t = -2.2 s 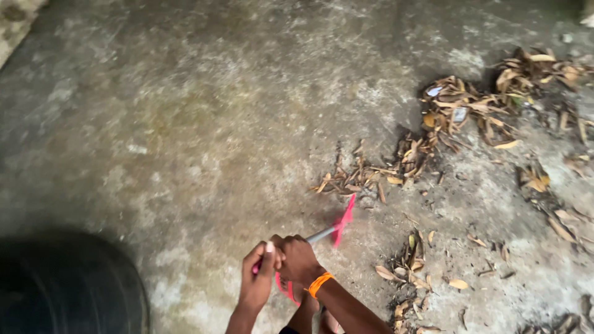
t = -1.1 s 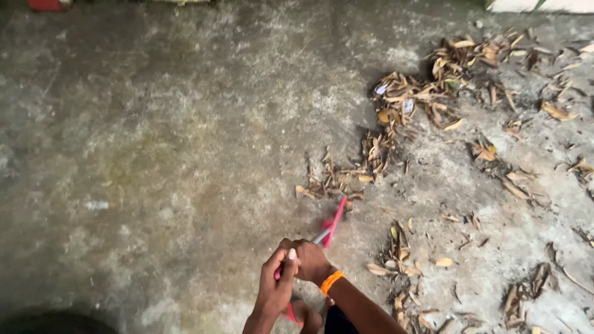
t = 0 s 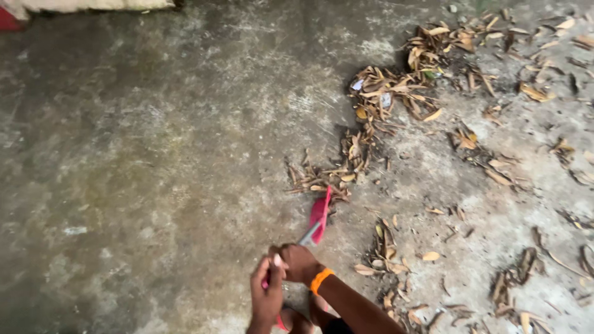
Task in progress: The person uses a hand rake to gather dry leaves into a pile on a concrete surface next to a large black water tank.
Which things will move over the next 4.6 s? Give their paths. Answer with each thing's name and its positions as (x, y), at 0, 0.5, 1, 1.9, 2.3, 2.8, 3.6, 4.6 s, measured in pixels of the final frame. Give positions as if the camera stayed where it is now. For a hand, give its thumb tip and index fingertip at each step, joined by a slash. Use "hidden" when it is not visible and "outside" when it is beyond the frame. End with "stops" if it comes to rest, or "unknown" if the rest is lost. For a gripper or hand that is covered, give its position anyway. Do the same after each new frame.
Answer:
pink broom with gray handle: (309, 234) (293, 218) (334, 222) (355, 215) (368, 184) (329, 155) (314, 170) (333, 167)
pile of dry brown leaves: (325, 178) (332, 175) (344, 171) (360, 167) (362, 160) (362, 160) (362, 160) (356, 146)
left hand: (278, 260)/(285, 267) (299, 237)/(299, 244) (307, 238)/(309, 245) (358, 241)/(353, 247) (351, 226)/(347, 204) (348, 178)/(350, 178) (320, 190)/(324, 196) (331, 192)/(334, 185)
right hand: (271, 267)/(275, 256) (275, 249)/(273, 236) (294, 245)/(297, 240) (332, 241)/(331, 231) (377, 183)/(378, 185) (323, 156)/(332, 164) (316, 186)/(323, 191) (334, 187)/(331, 194)

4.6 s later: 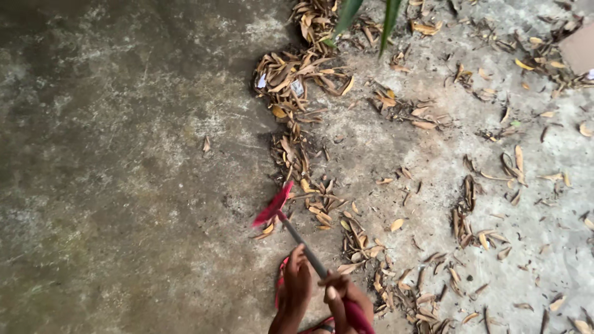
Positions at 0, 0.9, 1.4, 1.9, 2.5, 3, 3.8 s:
pink broom with gray handle: (299, 239) (297, 233) (266, 218) (260, 230) (266, 215) (320, 216) (303, 215)
pile of dry brown leaves: (299, 181) (298, 175) (302, 168) (302, 168) (302, 168) (310, 161) (314, 159)
left hand: (304, 261)/(302, 249) (320, 247)/(309, 250) (301, 239)/(289, 245) (298, 251)/(294, 252) (285, 224)/(274, 241) (348, 232)/(333, 242) (340, 226)/(331, 239)
right hand: (327, 290)/(328, 301) (293, 288)/(307, 292) (293, 284)/(292, 273) (303, 282)/(299, 271) (291, 261)/(272, 287) (360, 263)/(341, 281) (380, 252)/(355, 263)

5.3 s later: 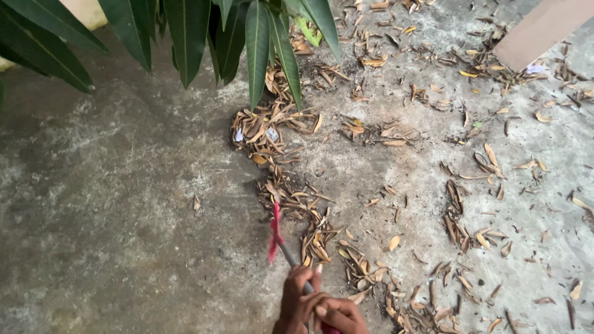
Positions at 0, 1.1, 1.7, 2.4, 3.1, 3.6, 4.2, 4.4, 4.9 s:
pink broom with gray handle: (289, 256) (362, 239) (320, 247) (265, 249) (238, 271) (214, 316) (241, 272) (213, 294) (242, 278)
pile of dry brown leaves: (300, 206) (348, 209) (300, 208) stops
left hand: (320, 271)/(312, 279) (387, 248)/(376, 260) (352, 255)/(345, 267) (315, 257)/(308, 270) (274, 270)/(268, 288) (259, 295)/(259, 312) (276, 275)/(271, 295) (259, 288)/(256, 306) (281, 280)/(278, 292)
right hand: (325, 305)/(318, 323) (426, 281)/(415, 301) (361, 274)/(357, 267) (315, 282)/(319, 279) (258, 299)/(264, 305) (266, 317)/(266, 312) (258, 325)/(267, 330) (257, 325)/(262, 331) (257, 319)/(270, 322)

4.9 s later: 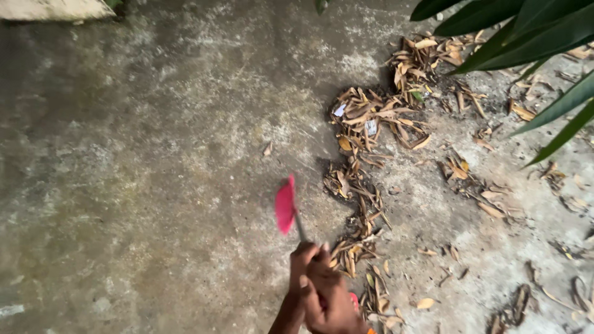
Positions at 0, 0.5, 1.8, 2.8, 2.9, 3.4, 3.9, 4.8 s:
pink broom with gray handle: (300, 228) (254, 205) (230, 202) (275, 144) (291, 144) (321, 128) (309, 154) (356, 180)
left hand: (328, 253)/(318, 262) (287, 245)/(278, 246) (260, 234)/(248, 239) (297, 170)/(287, 176) (308, 171)/(300, 176) (284, 173)/(316, 161) (323, 182)/(313, 187) (344, 204)/(347, 207)
right hand: (303, 279)/(311, 289) (278, 275)/(278, 273) (240, 255)/(254, 263) (278, 182)/(285, 194) (282, 177)/(289, 188) (286, 170)/(295, 185) (302, 189)/(307, 200) (333, 217)/(336, 226)

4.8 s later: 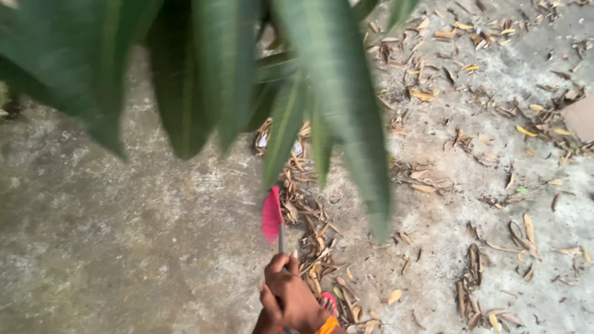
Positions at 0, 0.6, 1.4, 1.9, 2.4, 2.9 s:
pink broom with gray handle: (281, 238) (341, 235) (385, 238) (328, 241) (381, 226) (346, 224)
pile of dry brown leaves: (309, 218) (309, 218) (360, 217) (375, 217) (383, 210) (392, 217)
left hand: (281, 265)/(286, 266) (359, 258)/(349, 271) (403, 274)/(391, 282) (356, 261)/(349, 268) (402, 253)/(391, 261) (371, 245)/(361, 258)
right hand: (264, 293)/(272, 299) (353, 308)/(363, 317) (394, 310)/(403, 319) (371, 281)/(379, 296) (397, 288)/(405, 299) (383, 276)/(386, 284)

